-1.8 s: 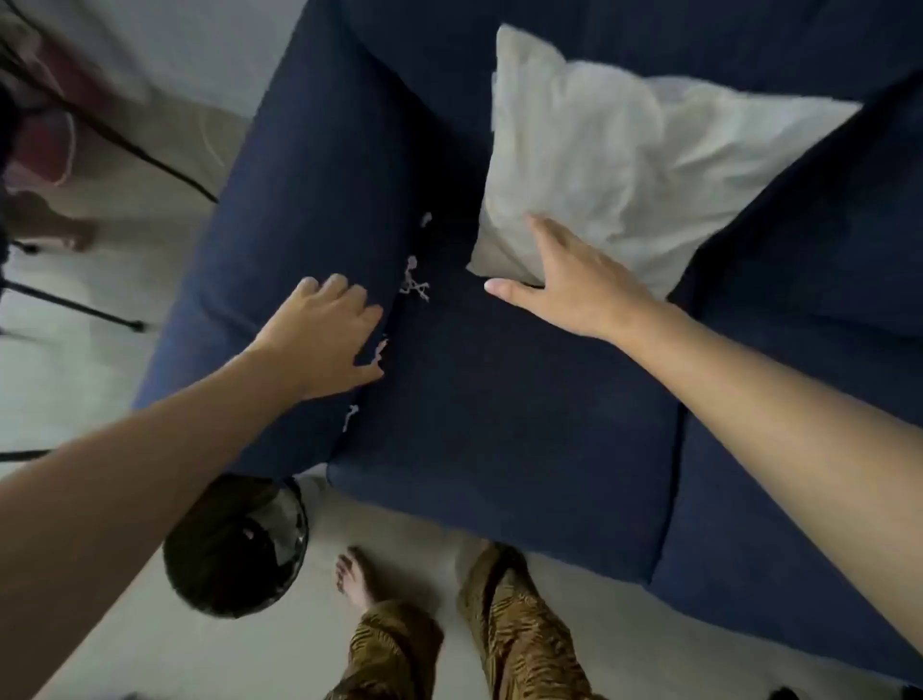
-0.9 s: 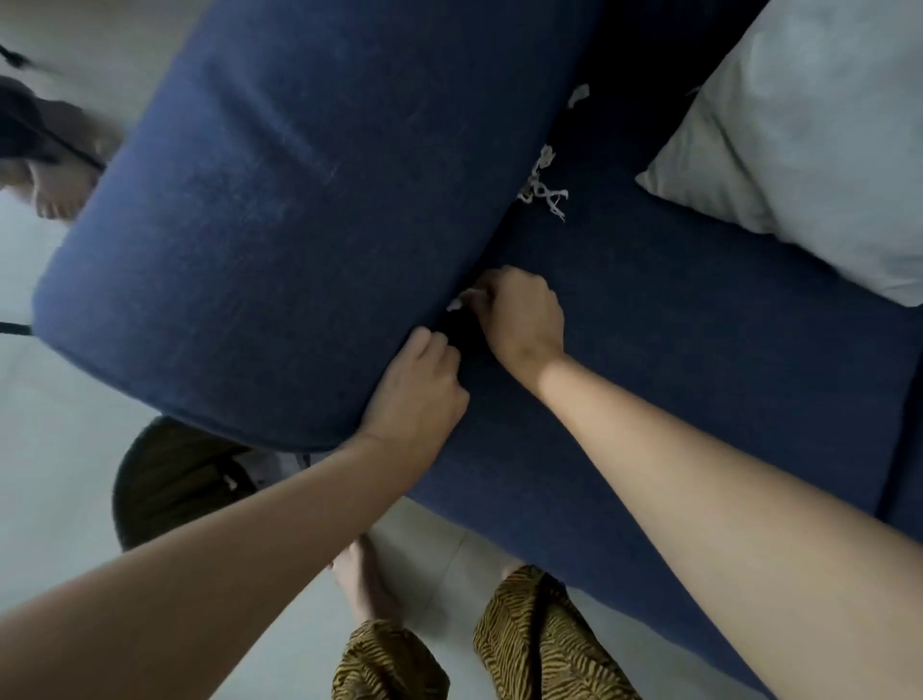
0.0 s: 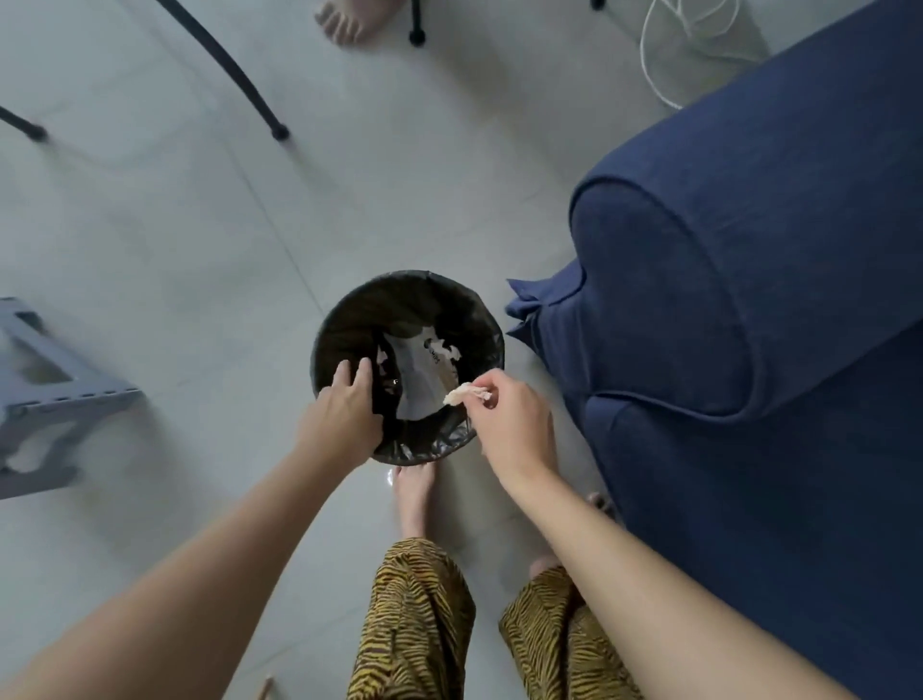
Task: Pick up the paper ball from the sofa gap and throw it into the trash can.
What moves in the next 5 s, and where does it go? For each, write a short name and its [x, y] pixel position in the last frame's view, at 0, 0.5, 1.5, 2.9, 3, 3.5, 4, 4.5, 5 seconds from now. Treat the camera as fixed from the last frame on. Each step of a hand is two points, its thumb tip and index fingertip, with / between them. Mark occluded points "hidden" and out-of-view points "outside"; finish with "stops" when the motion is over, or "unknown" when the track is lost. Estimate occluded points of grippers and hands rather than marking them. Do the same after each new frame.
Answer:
stringy twisted white paper scrap: [888, 288] [888, 288] [888, 288] [877, 357] [852, 382] [530, 440] [392, 369] hidden hidden
small white paper ball: outside outside outside outside [919, 346] [636, 454] [486, 396] hidden hidden
left hand: [376, 413]/[364, 354] [361, 401]/[333, 340] [900, 416]/[914, 349] [833, 361]/[835, 360] [795, 388]/[811, 387] [490, 463]/[512, 434] [359, 430]/[373, 358] [372, 429]/[347, 367] [648, 549]/[601, 450]
right hand: [470, 394]/[471, 389] [413, 377]/[462, 324] outside outside outside/[902, 355] [632, 458]/[631, 454] [489, 400]/[479, 399] [428, 415]/[468, 343] [661, 546]/[671, 464]

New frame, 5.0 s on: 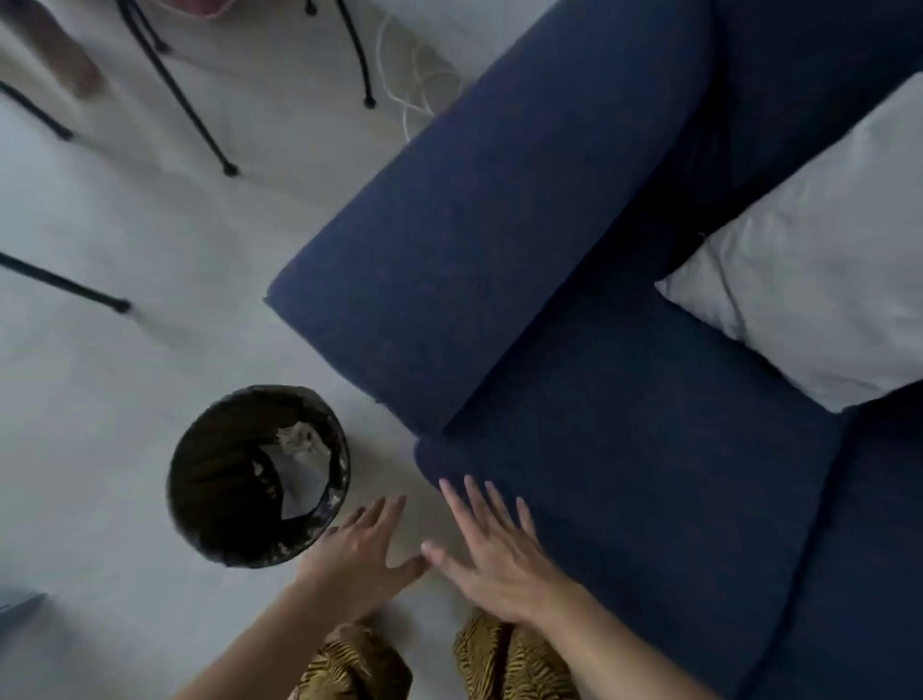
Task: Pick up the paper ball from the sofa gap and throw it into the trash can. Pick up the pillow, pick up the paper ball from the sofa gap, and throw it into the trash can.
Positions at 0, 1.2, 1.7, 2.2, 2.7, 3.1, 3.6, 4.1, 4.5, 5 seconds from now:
thin twisted white paper scrap: hidden hidden [711, 245] [711, 245] [711, 245] [713, 246] [710, 277] [412, 471] [206, 499] hidden
larger crumpled white paper scrap: hidden hidden [823, 303] [823, 303] [786, 299] [799, 296] [795, 323] [451, 443] [286, 477] [258, 478]
white square pillow: [822, 267] outside [715, 498] [673, 477] stops
left hand: [435, 552]/[404, 483] outside/[898, 195] [759, 424]/[678, 412] [768, 288]/[682, 244] [748, 261]/[695, 244] [715, 244]/[713, 256] [699, 275]/[703, 278] [417, 467]/[431, 458] [189, 511]/[206, 512] [202, 558]/[149, 519]
right hand: [426, 547]/[442, 475] outside [862, 496]/[879, 480] [865, 363]/[886, 386] [775, 284]/[775, 302] [783, 292]/[783, 294] [781, 322]/[768, 320] [437, 450]/[432, 436] [288, 472]/[290, 469] [258, 493]/[277, 438]

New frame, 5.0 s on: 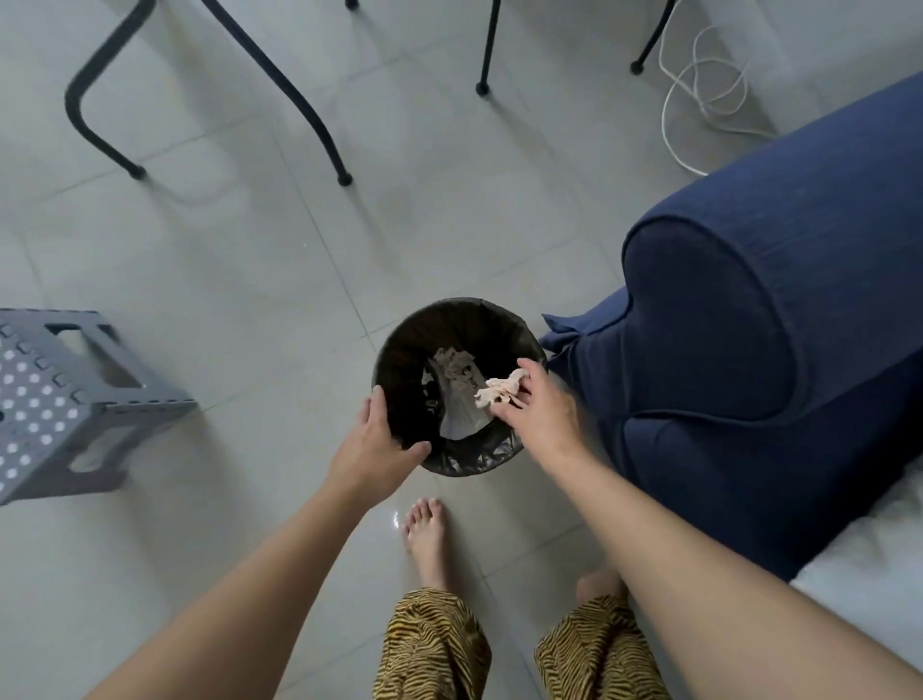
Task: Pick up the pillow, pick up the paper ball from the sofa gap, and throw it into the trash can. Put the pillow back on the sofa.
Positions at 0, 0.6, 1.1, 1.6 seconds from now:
left hand: [427, 441]/[383, 383] [589, 481]/[509, 387] outside/[794, 428] outside
right hand: [492, 404]/[518, 359] [582, 463]/[643, 398] outside outside

